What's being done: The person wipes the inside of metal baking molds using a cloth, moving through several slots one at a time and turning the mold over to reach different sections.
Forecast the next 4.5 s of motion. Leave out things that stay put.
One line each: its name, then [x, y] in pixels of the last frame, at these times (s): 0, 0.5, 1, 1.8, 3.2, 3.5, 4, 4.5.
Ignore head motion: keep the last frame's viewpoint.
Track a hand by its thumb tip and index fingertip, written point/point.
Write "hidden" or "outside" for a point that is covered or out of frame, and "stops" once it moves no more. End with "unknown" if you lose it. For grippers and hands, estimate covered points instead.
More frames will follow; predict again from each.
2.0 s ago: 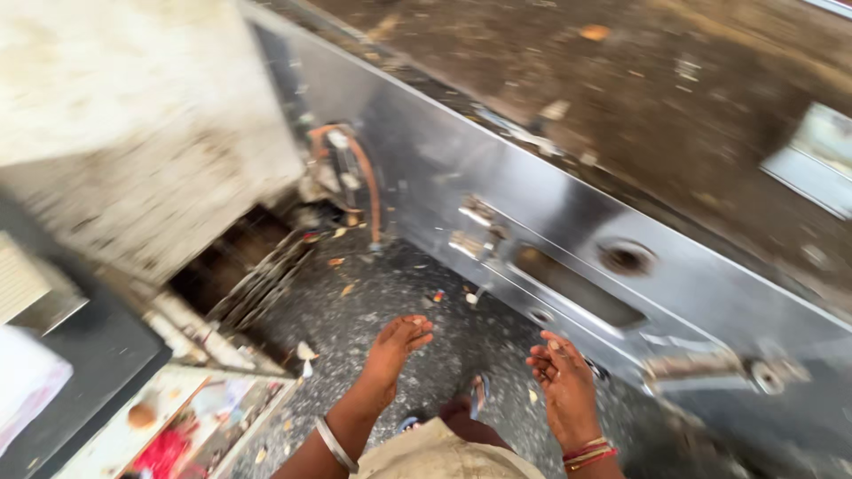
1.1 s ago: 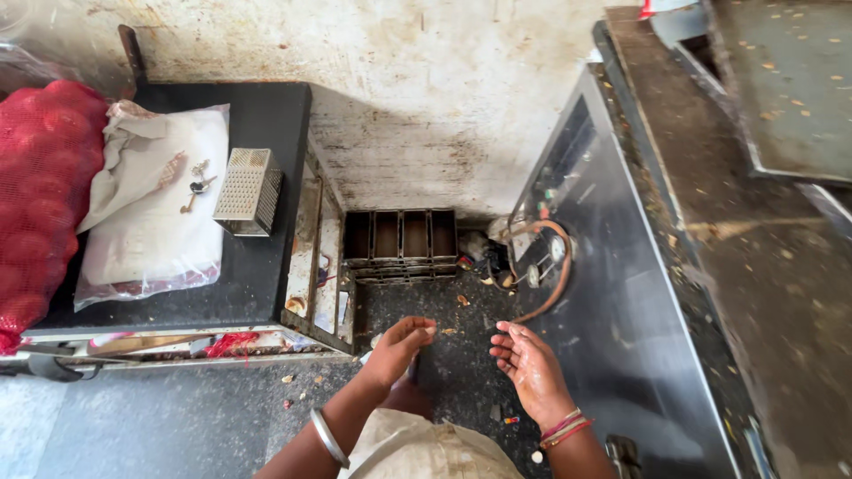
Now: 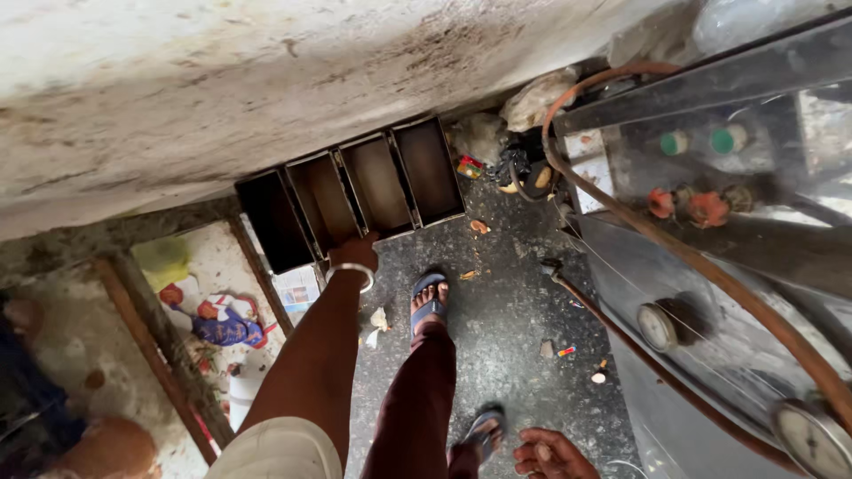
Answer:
four-slot metal loaf mold: [351, 194] [371, 217] [573, 474] hidden hidden hidden hidden hidden
left hand: [367, 256]/[372, 235] [385, 269]/[398, 246] outside/[546, 447] unknown
right hand: [538, 443]/[524, 434] [505, 468]/[496, 454] outside outside outside outside unknown

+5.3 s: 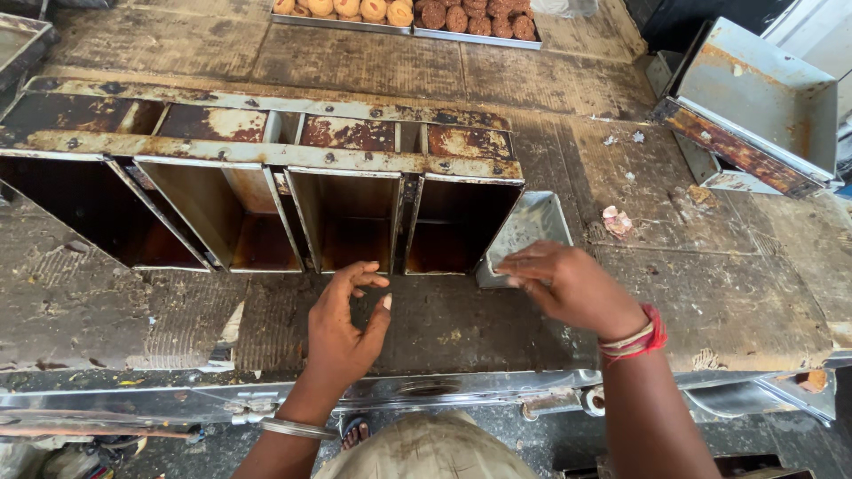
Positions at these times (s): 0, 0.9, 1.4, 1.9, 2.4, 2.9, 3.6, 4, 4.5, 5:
four-slot metal loaf mold: [277, 178] [277, 178] [277, 178] [277, 178] [277, 178] [277, 178] [277, 178] [313, 186] [334, 187] [336, 185]
left hand: [386, 301]/[372, 265] [387, 302]/[380, 272] [389, 304]/[382, 278] [388, 305]/[384, 281] [386, 304]/[382, 282] [380, 302]/[379, 289] [307, 283]/[306, 278] [165, 193]/[176, 126] [197, 193]/[205, 91] [185, 190]/[195, 114]
right hand: [515, 286]/[500, 270] [504, 292]/[511, 276] [508, 298]/[498, 225] [518, 287]/[492, 240] [520, 278]/[516, 255] [532, 279]/[530, 300] [518, 315]/[445, 331] [407, 334]/[349, 310] [72, 271]/[102, 211] [27, 258]/[52, 191]

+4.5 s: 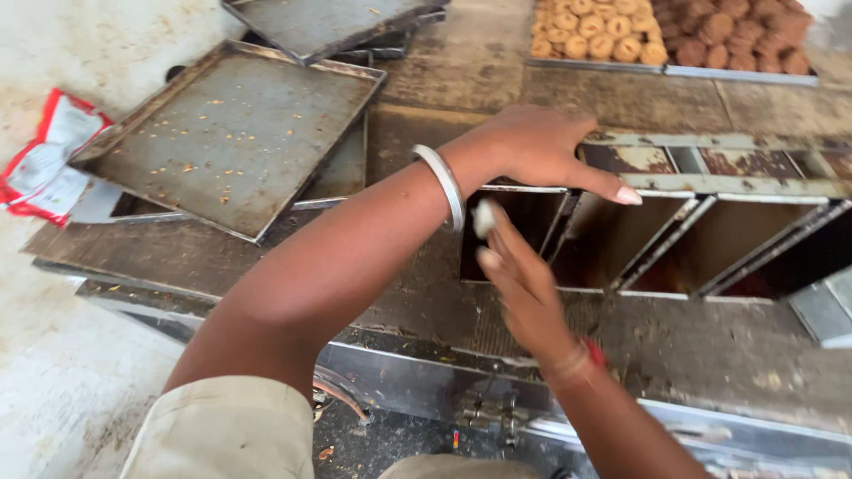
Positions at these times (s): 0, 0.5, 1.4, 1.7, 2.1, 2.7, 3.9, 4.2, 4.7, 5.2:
four-slot metal loaf mold: [690, 213] [701, 211] [689, 203] [683, 213] [674, 215] [680, 220] [665, 218] [651, 216] [628, 219] [634, 218]
left hand: [619, 208]/[583, 122] [620, 205]/[572, 141] [611, 192]/[577, 149] [611, 194]/[593, 130] [607, 201]/[588, 137] [603, 203]/[584, 137] [608, 203]/[596, 149] [601, 201]/[595, 146] [587, 170]/[573, 137] [596, 185]/[592, 140]
right hand: [490, 260]/[492, 215] [455, 245]/[473, 196] [452, 308]/[501, 329] [594, 255]/[597, 204] [559, 282]/[563, 226] [542, 253]/[564, 227] [631, 280]/[633, 247] [649, 278]/[651, 243] [600, 303]/[638, 319] [802, 271]/[789, 237]

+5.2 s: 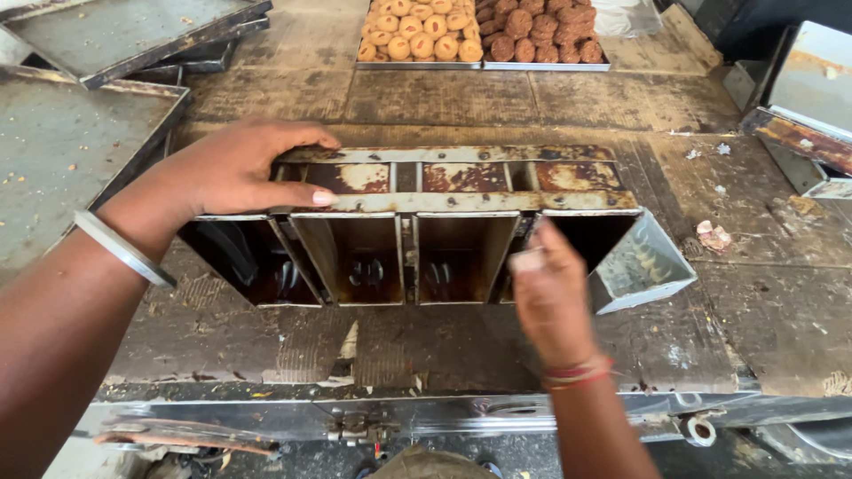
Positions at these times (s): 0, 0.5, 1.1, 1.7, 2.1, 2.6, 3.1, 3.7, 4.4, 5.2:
left hand: [329, 202]/[336, 154] [339, 210]/[362, 135] [349, 196]/[321, 140] [344, 198]/[318, 149] [346, 188]/[321, 140] [342, 197]/[317, 146] [344, 198]/[319, 143] [339, 193]/[313, 144] [340, 198]/[316, 147] [345, 192]/[315, 145]
right hand: [524, 260]/[521, 226] [490, 270]/[511, 222] [533, 352]/[561, 351] [636, 360]/[651, 306] [741, 302]/[718, 317] [665, 321]/[674, 323] [700, 311]/[693, 336] [623, 316]/[625, 308] [605, 277]/[643, 218] [613, 304]/[612, 285]

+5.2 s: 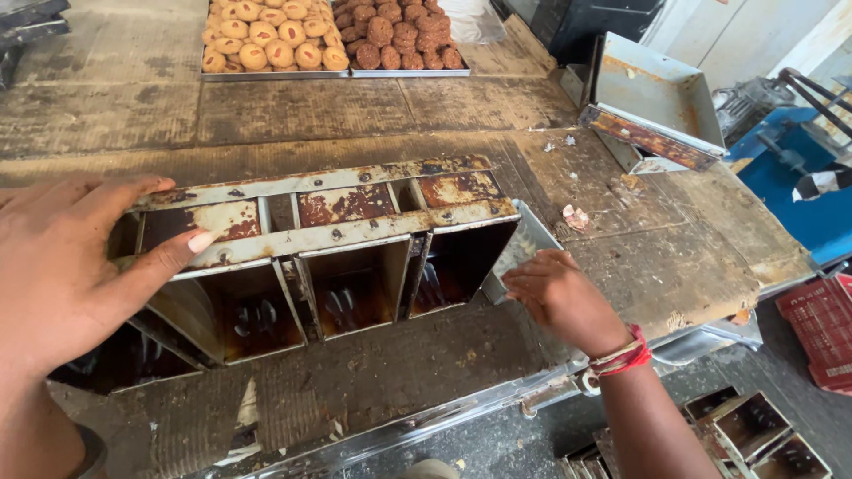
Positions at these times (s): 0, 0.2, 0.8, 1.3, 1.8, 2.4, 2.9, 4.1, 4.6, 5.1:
four-slot metal loaf mold: [288, 267] [287, 269] [271, 266] [290, 263] [292, 261] [291, 252] [295, 245] [289, 239] [285, 249] [277, 255]
left hand: [206, 240]/[154, 187] [203, 244]/[153, 187] [186, 232]/[150, 181] [191, 236]/[154, 180] [198, 228]/[146, 167] [195, 206]/[149, 157] [204, 197]/[158, 146] [141, 267]/[184, 154] [130, 273]/[177, 152] [132, 296]/[162, 167]
right hand: [509, 300]/[505, 282] [509, 298]/[520, 283] [527, 289]/[508, 231] [558, 277]/[551, 280] [521, 292]/[499, 260] [503, 296]/[493, 279] [524, 292]/[510, 263] [460, 215]/[455, 197] [351, 247]/[341, 200] [358, 234]/[348, 225]

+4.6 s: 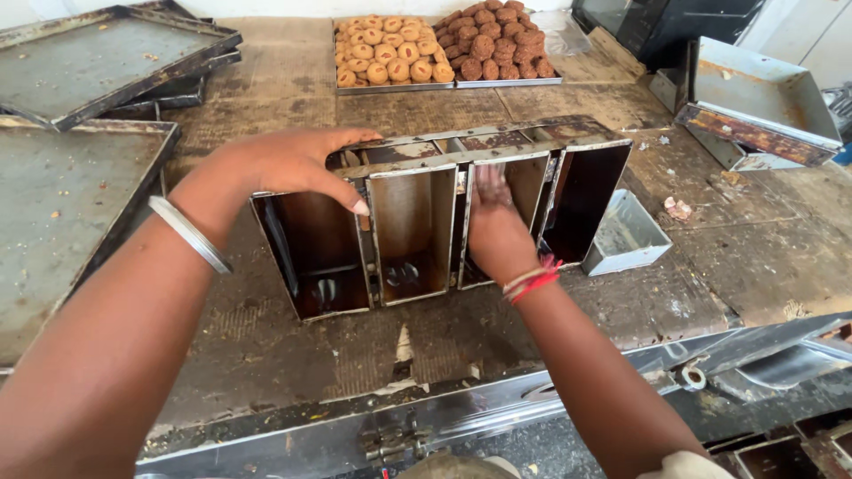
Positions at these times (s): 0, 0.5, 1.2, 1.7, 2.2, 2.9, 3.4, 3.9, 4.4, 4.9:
four-slot metal loaf mold: [455, 208] [456, 209] [442, 209] [451, 197] [439, 190] [446, 205] [455, 214] stops
left hand: [359, 217]/[375, 136] [362, 233]/[367, 146] [356, 227]/[363, 159] [366, 224]/[356, 136] [353, 208]/[347, 133] [378, 244]/[357, 145] [371, 251]/[364, 152] [354, 242]/[353, 154] [354, 245]/[354, 158] [359, 248]/[359, 161]
right hand: [483, 219]/[479, 179] [497, 204]/[490, 196] [411, 274]/[403, 237] [424, 219]/[413, 197] [312, 267]/[296, 226] [416, 320]/[402, 325] [540, 352]/[556, 350] [668, 285]/[647, 313] [674, 289]/[678, 309] [653, 305]/[654, 323]

